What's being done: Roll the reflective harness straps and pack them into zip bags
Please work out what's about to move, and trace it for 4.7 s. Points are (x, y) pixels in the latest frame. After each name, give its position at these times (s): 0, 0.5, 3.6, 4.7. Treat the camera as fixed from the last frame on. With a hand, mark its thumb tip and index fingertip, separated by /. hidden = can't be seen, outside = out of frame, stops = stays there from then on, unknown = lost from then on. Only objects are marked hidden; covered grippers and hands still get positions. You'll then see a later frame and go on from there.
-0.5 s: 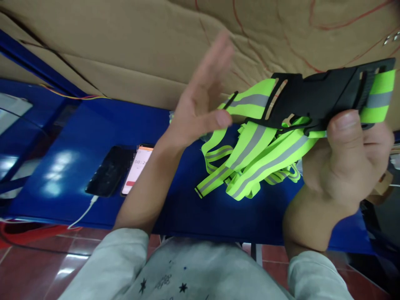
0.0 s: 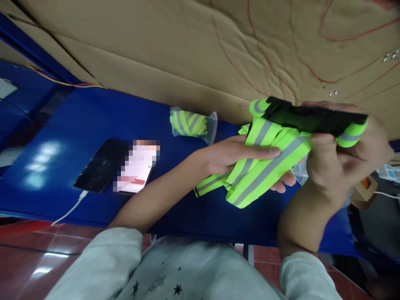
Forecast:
neon green reflective harness: (278, 146) (266, 151) (275, 143) (276, 151)
left hand: (289, 148)/(301, 165) (292, 147)/(297, 152) (291, 155)/(286, 150) (306, 183)/(304, 161)

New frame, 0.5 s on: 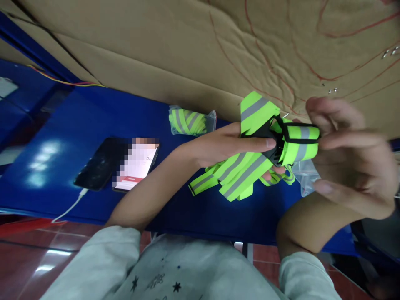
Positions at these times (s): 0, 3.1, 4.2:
neon green reflective harness: (262, 148) (272, 140) (272, 148)
left hand: (287, 143)/(293, 150) (287, 152)/(283, 148) (299, 178)/(299, 158)

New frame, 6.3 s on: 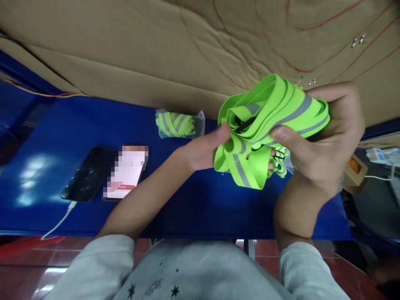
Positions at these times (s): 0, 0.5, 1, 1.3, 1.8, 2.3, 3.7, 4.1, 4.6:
neon green reflective harness: (266, 123) (249, 125) (230, 107) (239, 124) (239, 107) (235, 124) (221, 162) (218, 164) (225, 164)
left hand: (227, 120)/(260, 142) (249, 144)/(251, 137) (235, 123)/(245, 109) (233, 141)/(226, 135) (250, 108)/(245, 100) (248, 127)/(240, 116) (209, 155)/(209, 151) (210, 151)/(211, 151) (217, 156)/(215, 159)
right hand: (273, 133)/(295, 102) (251, 127)/(260, 107) (254, 150)/(245, 113) (232, 148)/(234, 120) (239, 126)/(245, 91) (301, 164)/(296, 159) (210, 181)/(226, 153) (209, 184)/(213, 166) (223, 175)/(227, 159)

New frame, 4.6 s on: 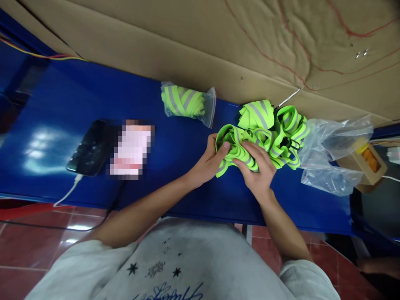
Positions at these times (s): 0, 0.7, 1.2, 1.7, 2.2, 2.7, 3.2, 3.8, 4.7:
neon green reflective harness: (236, 150) (240, 160) (224, 181) (229, 184) (227, 179) (237, 179) (234, 179) (227, 179) (245, 173)
left hand: (230, 140)/(225, 143) (232, 172)/(238, 126) (221, 174)/(246, 159) (244, 184)/(242, 170) (243, 177)/(237, 166) (248, 193)/(246, 192) (249, 193)/(250, 190) (246, 173)/(243, 174) (240, 184)/(246, 172)
right hand: (233, 161)/(240, 144) (249, 151)/(250, 146) (238, 160)/(234, 153) (258, 153)/(236, 153) (230, 168)/(233, 157) (244, 160)/(248, 152) (244, 172)/(244, 157) (243, 187)/(235, 159) (239, 169)/(249, 159)

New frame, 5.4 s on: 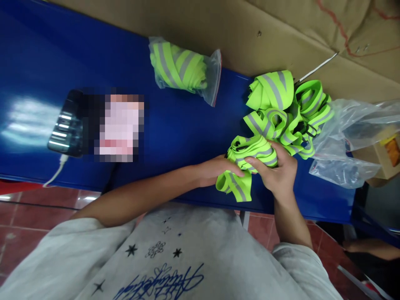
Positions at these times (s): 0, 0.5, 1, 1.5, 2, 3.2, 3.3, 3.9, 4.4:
neon green reflective harness: (247, 162) (231, 153) (230, 149) (244, 163) (248, 174) (280, 168) (272, 169) (229, 189) (272, 171)
clear zip bag: (334, 129) (334, 129) (334, 129) (334, 129) (334, 129) (211, 161) (208, 159) (211, 155) (210, 161)
left hand: (248, 177)/(255, 166) (243, 153)/(245, 141) (239, 153)/(248, 138) (240, 188)/(263, 144) (239, 205)/(265, 146) (243, 201)/(236, 158) (228, 195)/(230, 155) (204, 184)/(205, 139) (236, 181)/(248, 143)
right hand: (246, 157)/(257, 144) (239, 167)/(230, 153) (241, 177)/(236, 150) (248, 172)/(256, 129) (255, 178)/(248, 155) (280, 174)/(290, 158) (274, 174)/(280, 158) (232, 194)/(231, 173) (272, 170)/(277, 159)

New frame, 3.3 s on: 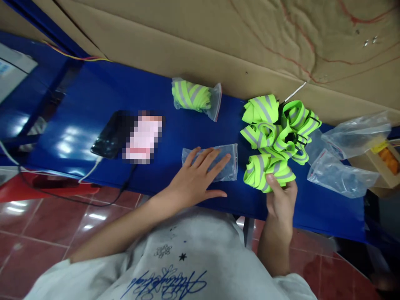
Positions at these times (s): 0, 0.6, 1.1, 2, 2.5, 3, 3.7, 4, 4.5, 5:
neon green reflective harness: (267, 172) (229, 190) (268, 175) (254, 176) (245, 178) (244, 175) (237, 173) (232, 172) (221, 166) (209, 182)
clear zip bag: (210, 162) (213, 161) (211, 165) (209, 168) (207, 170) (205, 170) (203, 166) (200, 164) (209, 164) (207, 182)
left hand: (228, 196)/(228, 159) (206, 187)/(209, 147) (235, 184)/(243, 148) (236, 193)/(241, 157) (241, 192)/(242, 156) (238, 184)/(250, 166) (238, 185)/(257, 166) (228, 174)/(259, 171) (237, 171)/(269, 167) (253, 195)/(279, 174)
right hand: (268, 176)/(274, 164) (230, 194)/(230, 177) (267, 173)/(273, 165) (247, 178)/(258, 164) (242, 176)/(248, 164) (245, 172)/(251, 161) (243, 174)/(247, 160) (239, 177)/(245, 165) (235, 171)/(241, 162) (244, 190)/(235, 179)

